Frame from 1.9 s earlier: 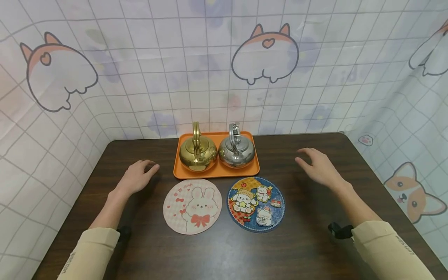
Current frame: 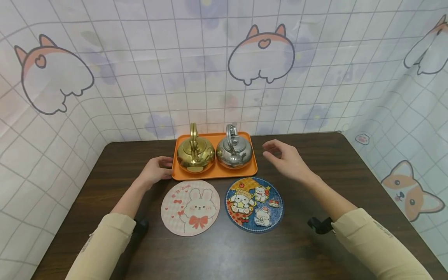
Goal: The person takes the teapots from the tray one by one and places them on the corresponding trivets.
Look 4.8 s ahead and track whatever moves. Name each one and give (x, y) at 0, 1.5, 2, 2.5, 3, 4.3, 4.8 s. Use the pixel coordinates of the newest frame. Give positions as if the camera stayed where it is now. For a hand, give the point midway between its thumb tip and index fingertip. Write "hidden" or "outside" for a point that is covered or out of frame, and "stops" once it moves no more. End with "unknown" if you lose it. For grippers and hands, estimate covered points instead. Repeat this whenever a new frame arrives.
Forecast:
right hand: (261, 150) (216, 148) (203, 148) (196, 144) stops

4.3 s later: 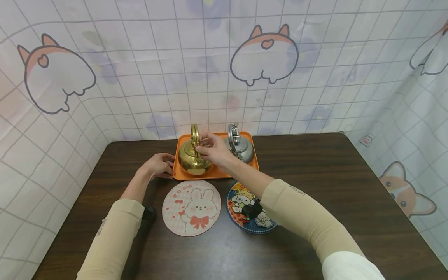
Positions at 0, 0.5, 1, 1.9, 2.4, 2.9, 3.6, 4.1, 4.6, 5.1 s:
gold teapot: (195, 156) (195, 159) (195, 169) (194, 176) (192, 186) (191, 193) stops
right hand: (197, 144) (197, 147) (197, 158) (196, 164) (194, 176) (194, 186) (193, 192) (198, 188) (212, 171) (225, 156)

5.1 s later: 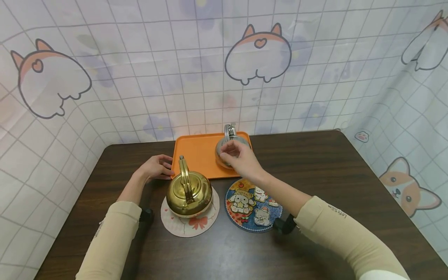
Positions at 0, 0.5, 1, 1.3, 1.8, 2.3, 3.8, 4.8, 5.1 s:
silver teapot: (233, 150) (233, 150) (233, 151) (233, 151) (233, 151) (234, 151) (238, 150) (244, 160) (246, 164)
right hand: (221, 152) (230, 142) (229, 140) (227, 140) (227, 140) (230, 139) (240, 137) (249, 147) (252, 151)

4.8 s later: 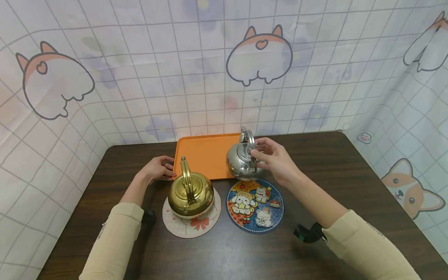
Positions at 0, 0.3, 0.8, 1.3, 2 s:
silver teapot: (245, 161) (248, 165) (251, 171) (254, 179) (255, 191)
right hand: (250, 148) (253, 152) (257, 159) (259, 166) (261, 179)

